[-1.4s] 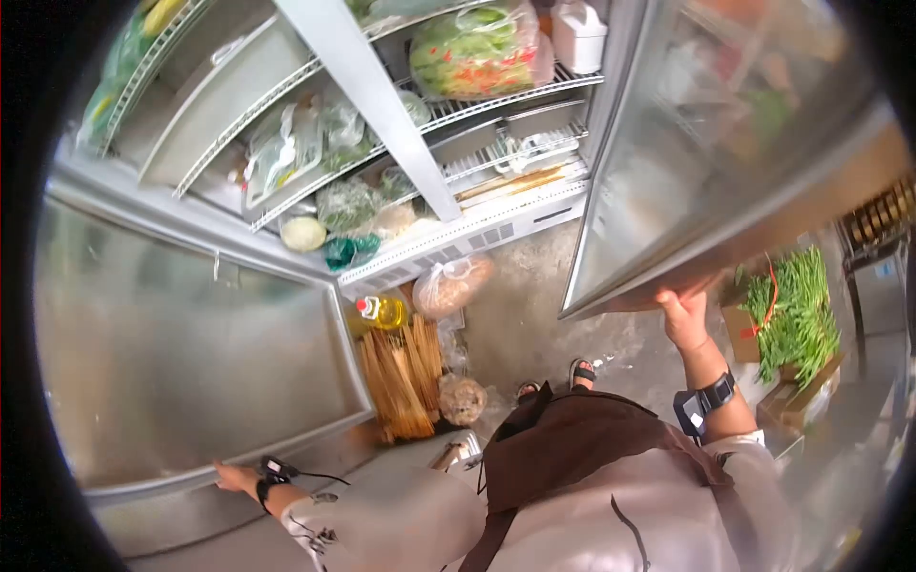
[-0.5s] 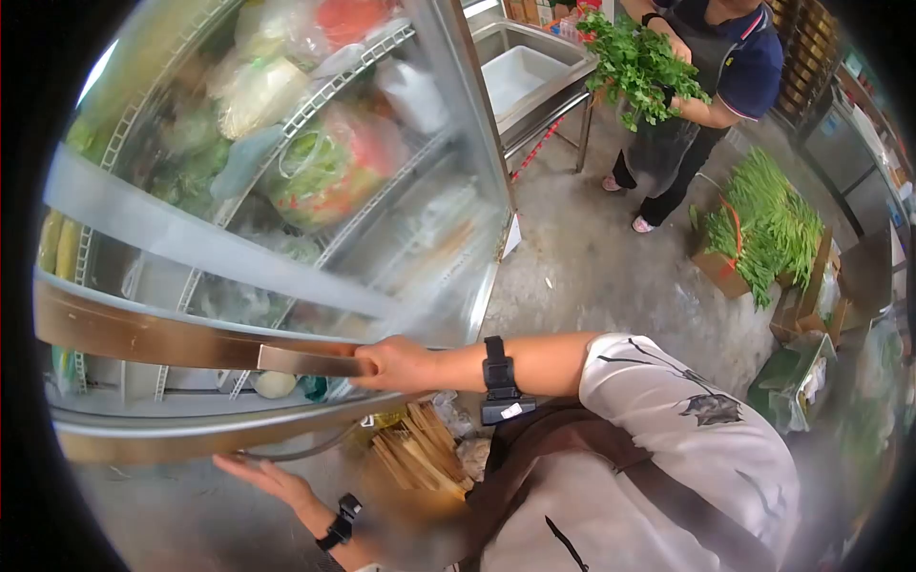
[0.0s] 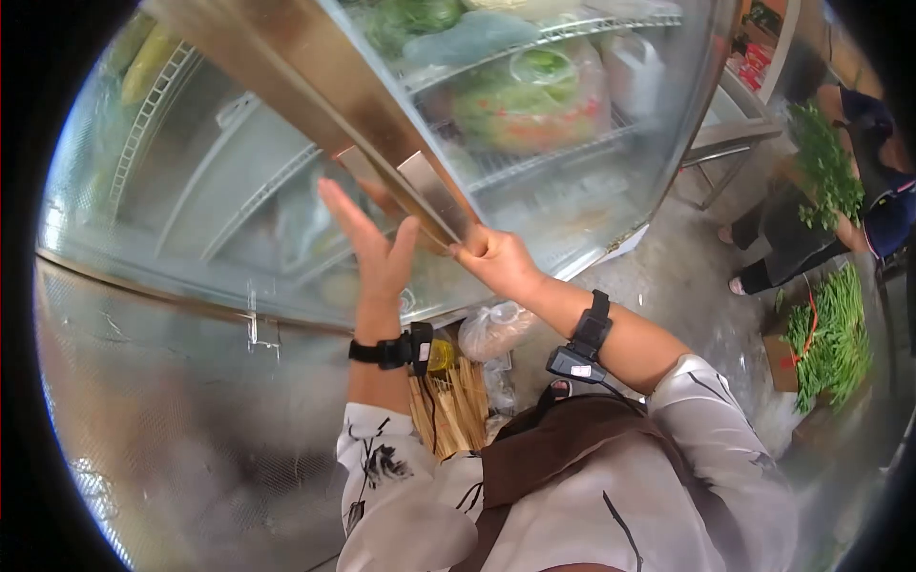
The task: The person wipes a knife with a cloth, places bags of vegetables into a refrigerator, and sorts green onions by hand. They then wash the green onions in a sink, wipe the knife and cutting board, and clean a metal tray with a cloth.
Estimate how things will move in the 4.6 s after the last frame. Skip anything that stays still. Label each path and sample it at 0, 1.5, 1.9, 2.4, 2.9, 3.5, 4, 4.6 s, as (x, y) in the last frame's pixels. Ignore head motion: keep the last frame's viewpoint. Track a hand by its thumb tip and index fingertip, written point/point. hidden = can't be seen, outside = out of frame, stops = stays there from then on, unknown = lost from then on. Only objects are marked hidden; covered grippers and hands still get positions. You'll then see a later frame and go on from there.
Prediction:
glass refrigerator door: (200, 193) (388, 261) (414, 264) (414, 264) hidden hidden hidden hidden
glass refrigerator door: (530, 129) (565, 98) (565, 98) (565, 98) (565, 98) (565, 98) hidden hidden
left hand: (418, 219)/(330, 184) (461, 168)/(382, 164) (734, 344)/(735, 314) (785, 325)/(778, 301) (848, 293)/(847, 283) (869, 288)/(863, 278) (862, 250)/(855, 245) (855, 173)/(850, 169)
right hand: (451, 250)/(475, 258) (657, 460)/(666, 455) (735, 478)/(738, 474) (774, 451)/(773, 449) (841, 394)/(839, 399) (868, 382)/(864, 387) (874, 345)/(871, 350) (888, 263)/(884, 270)

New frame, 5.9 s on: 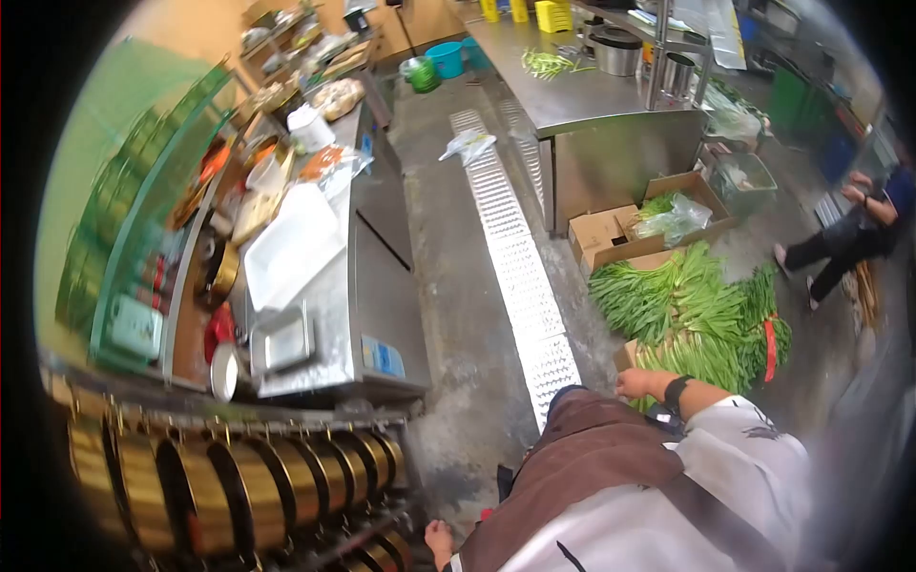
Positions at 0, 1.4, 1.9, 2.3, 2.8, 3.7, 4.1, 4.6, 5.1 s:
bunch of green onions: (550, 64) (550, 64) (550, 64) (548, 56) (549, 59) (536, 49) (516, 50) (516, 51) (531, 36)
left hand: (445, 521)/(443, 519) (446, 80)/(448, 81) (498, 55)/(499, 56) (524, 51)/(523, 58) (531, 47)/(533, 55) (541, 32)/(542, 34) (523, 34)/(525, 37) (521, 38)/(524, 41) (530, 26)/(534, 30)
right hand: (618, 394)/(622, 389) (532, 63)/(551, 71) (555, 68)/(563, 71) (568, 57)/(574, 58) (564, 54)/(572, 51) (541, 60)/(549, 60) (554, 58)/(558, 63) stops

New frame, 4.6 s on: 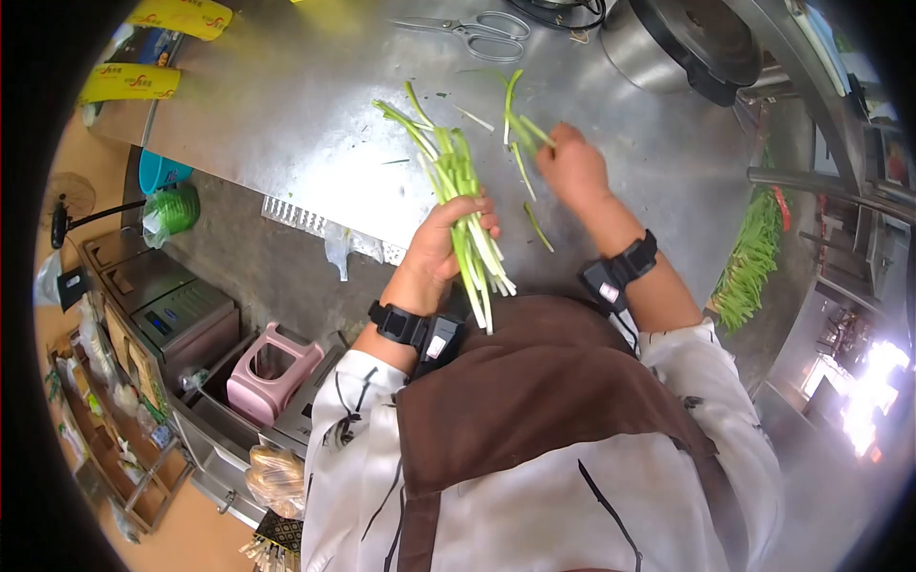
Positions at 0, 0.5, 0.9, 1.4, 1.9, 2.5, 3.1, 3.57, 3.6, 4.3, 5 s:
bunch of green onions: (467, 217) (518, 177) (363, 199) (341, 209) (342, 204) (365, 199) (407, 201) (362, 210) (361, 214) (314, 351) (217, 452)
left hand: (481, 202)/(485, 192) (539, 195)/(544, 180) (368, 181)/(375, 166) (347, 192)/(353, 180) (343, 181)/(352, 170) (385, 181)/(390, 174) (436, 188)/(442, 182) (373, 181)/(381, 182) (371, 184)/(380, 185) (329, 312)/(336, 298) (217, 438)/(214, 426)
right hand: (542, 153)/(554, 143) (551, 151)/(563, 141) (505, 112)/(519, 103) (426, 138)/(433, 128) (537, 232)/(549, 220) (486, 197)/(493, 184) (443, 207)/(444, 197) (547, 197)/(554, 191) (548, 194)/(557, 183) (303, 214)/(301, 209) (213, 445)/(211, 432)

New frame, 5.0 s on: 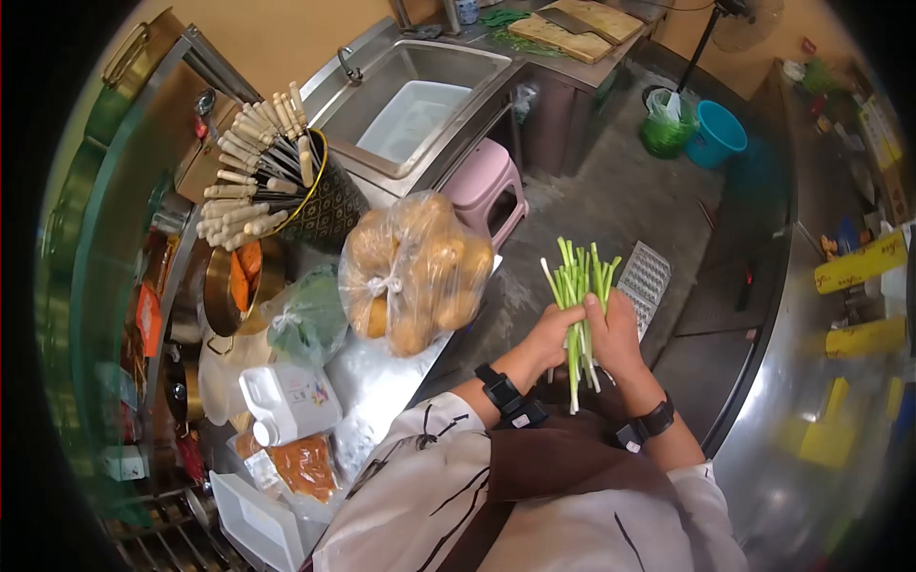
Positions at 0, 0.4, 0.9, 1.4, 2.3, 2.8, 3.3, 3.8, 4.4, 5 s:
bunch of green onions: (580, 307) (574, 175) (539, 102) (470, 73) (428, 55) (418, 54) (424, 61) (419, 68) (414, 74) (419, 77)
left hand: (589, 305)/(599, 299) (577, 176)/(583, 175) (540, 99)/(545, 103) (473, 62)/(479, 66) (431, 46)/(440, 54) (433, 51)/(432, 55) (421, 55)/(438, 62) (411, 64)/(426, 67) (416, 70)/(424, 73) (427, 68)/(428, 72)
right hand: (590, 300)/(597, 295) (583, 152)/(581, 169) (527, 80)/(527, 85) (458, 57)/(455, 66) (411, 53)/(406, 62) (401, 46)/(398, 52) (406, 57)/(401, 69) (403, 66)/(394, 79) (385, 71)/(380, 81) (396, 81)/(393, 89)

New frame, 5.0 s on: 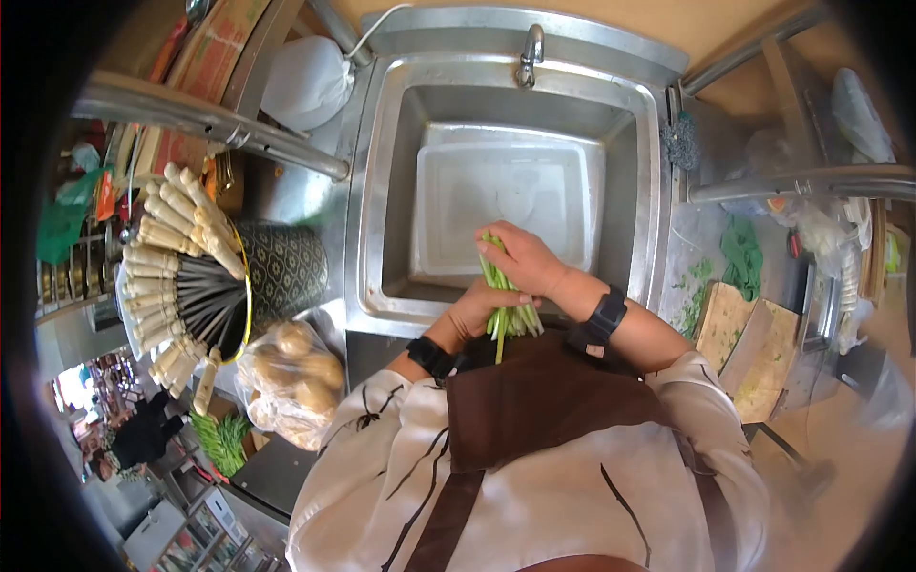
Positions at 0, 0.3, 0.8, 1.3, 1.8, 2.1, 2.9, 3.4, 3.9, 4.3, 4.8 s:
bunch of green onions: (505, 286) (495, 217) (492, 140) (527, 131) (518, 139) (527, 140) (518, 157) (508, 147) (508, 137) (509, 141) (518, 162)
left hand: (525, 296)/(536, 278) (512, 218)/(518, 202) (505, 129)/(508, 128) (515, 115)/(541, 122) (509, 126)/(533, 138) (513, 129)/(533, 139) (521, 138)/(532, 145) (503, 125)/(509, 125) (514, 118)/(495, 107) (517, 125)/(509, 116) (537, 155)/(516, 130)
right hand: (482, 247)/(480, 231) (513, 141)/(526, 115) (513, 120)/(512, 110) (528, 121)/(529, 121) (518, 133)/(515, 136) (520, 133)/(516, 139) (510, 152)/(505, 165) (536, 128)/(510, 152) (538, 145)/(529, 145) (533, 146)/(523, 148) (529, 141)/(532, 140)

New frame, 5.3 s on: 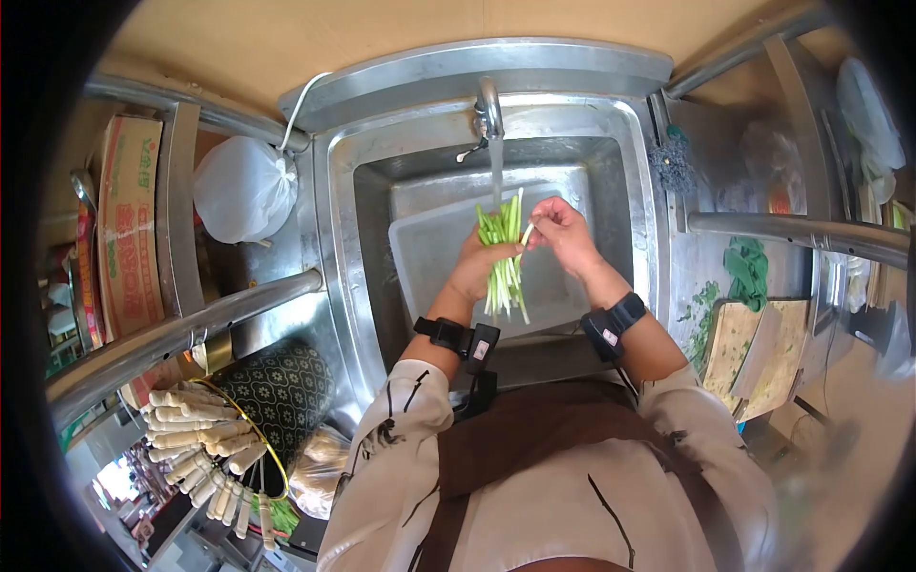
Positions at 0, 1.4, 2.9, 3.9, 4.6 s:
bunch of green onions: (502, 255) (478, 208) (472, 250) (456, 296) (442, 297)
left hand: (519, 248)/(511, 221) (471, 189)/(469, 187) (482, 251)/(449, 227) (461, 279)/(458, 272) (449, 289)/(425, 269)
right hand: (534, 218)/(531, 214) (635, 321)/(610, 309) (554, 273)/(554, 254) (488, 155)/(458, 143) (541, 191)/(535, 163)

